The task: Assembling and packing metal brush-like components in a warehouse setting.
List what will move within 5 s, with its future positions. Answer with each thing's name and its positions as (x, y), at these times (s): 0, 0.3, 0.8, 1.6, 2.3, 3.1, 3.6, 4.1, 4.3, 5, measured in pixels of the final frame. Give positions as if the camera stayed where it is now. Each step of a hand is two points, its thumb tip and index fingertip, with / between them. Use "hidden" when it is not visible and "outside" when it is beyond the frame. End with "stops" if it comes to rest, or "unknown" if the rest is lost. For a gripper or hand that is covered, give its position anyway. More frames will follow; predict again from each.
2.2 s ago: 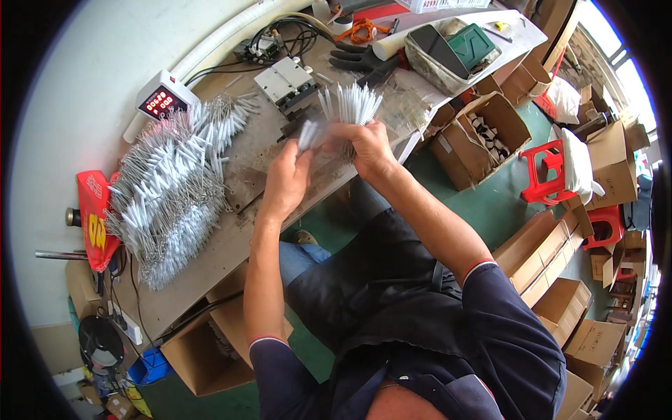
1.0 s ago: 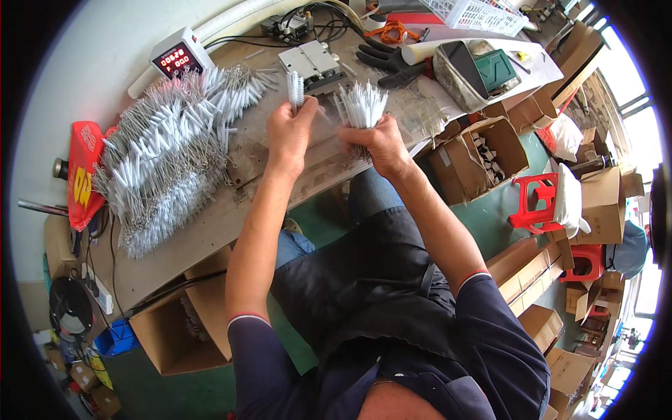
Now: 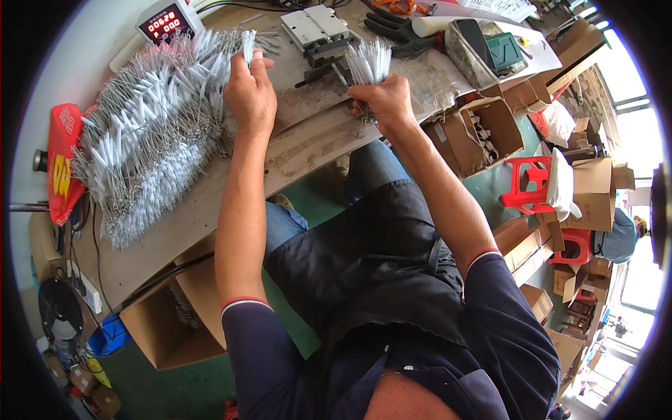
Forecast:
large bundle of white wire brushes: (369, 71) (368, 71) (364, 71) (396, 66) (376, 59) (377, 59) (374, 61) (383, 60) (380, 60) (376, 70)
small bunch of white wire brushes: (248, 49) (255, 52) (267, 57) (334, 60) (313, 83) (329, 94) (345, 92) (324, 77) (291, 72) (289, 76)
left hand: (260, 52)/(258, 56) (263, 57)/(257, 59) (275, 64)/(266, 63) (317, 78)/(315, 76) (304, 100)/(295, 103) (318, 107)/(309, 110) (333, 108)/(323, 109) (321, 96)/(309, 99) (303, 90)/(291, 94) (296, 90)/(285, 93)
right hand: (350, 90)/(356, 88) (350, 90)/(356, 88) (347, 89)/(353, 89) (372, 75)/(373, 77) (359, 66)/(354, 70) (348, 72)/(344, 72) (348, 74)/(342, 72) (357, 72)/(350, 68) (357, 73)/(348, 68) (350, 83)/(347, 79)

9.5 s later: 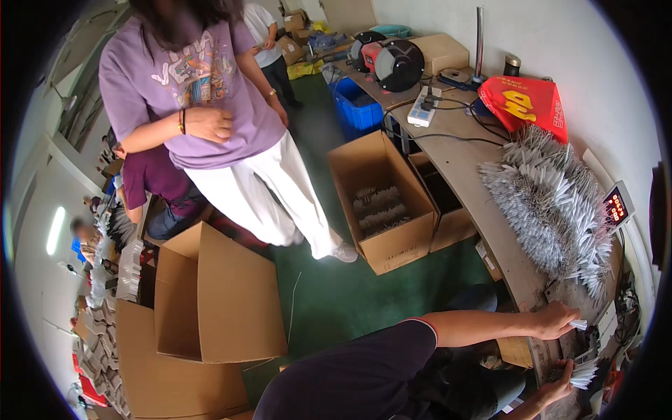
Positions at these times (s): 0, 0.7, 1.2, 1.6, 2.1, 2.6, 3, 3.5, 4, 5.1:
small bunch of white wire brushes: (576, 324) (575, 322) (568, 305) (567, 307) (558, 274) (536, 247) (530, 245) (519, 233) (490, 231) (441, 218)
left hand: (569, 328)/(571, 321) (568, 325)/(572, 317) (566, 314)/(571, 303) (571, 313)/(570, 310) (564, 283)/(567, 283) (546, 257)/(550, 255) (535, 254)/(535, 258) (525, 243)/(529, 243) (496, 238)/(499, 237) (451, 223)/(454, 223)

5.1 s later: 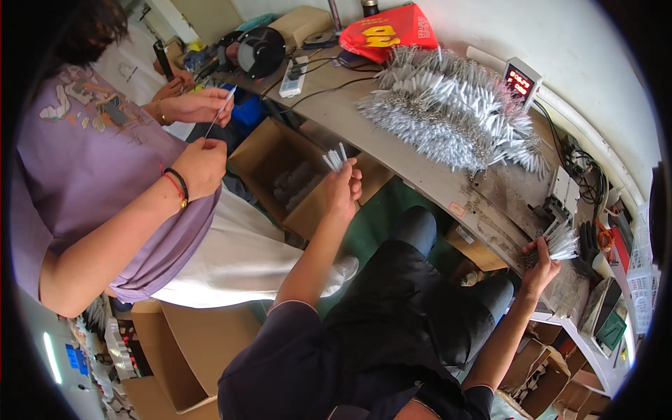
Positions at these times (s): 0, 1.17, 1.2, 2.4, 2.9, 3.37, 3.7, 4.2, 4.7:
large bundle of white wire brushes: (555, 246) (527, 201) (529, 200) (524, 210) stops
small bunch of white wire brushes: (337, 163) (112, 338) (113, 332) (379, 179) (391, 179) (397, 179) (402, 178) stops
left hand: (347, 163)/(352, 162) (113, 331)/(115, 298) (123, 313)/(130, 280) (391, 182)/(399, 182) (402, 183)/(409, 185) (407, 183)/(415, 186) (413, 184)/(420, 186) stops
right hand: (543, 239)/(544, 237) (510, 202)/(508, 204) stops

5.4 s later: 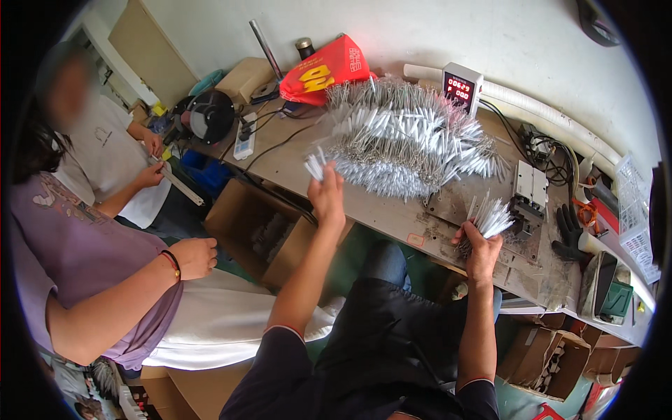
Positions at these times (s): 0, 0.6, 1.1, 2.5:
small bunch of white wire brushes: (317, 169) (300, 161) stops
left hand: (331, 168)/(336, 164) (307, 160)/(313, 157) stops

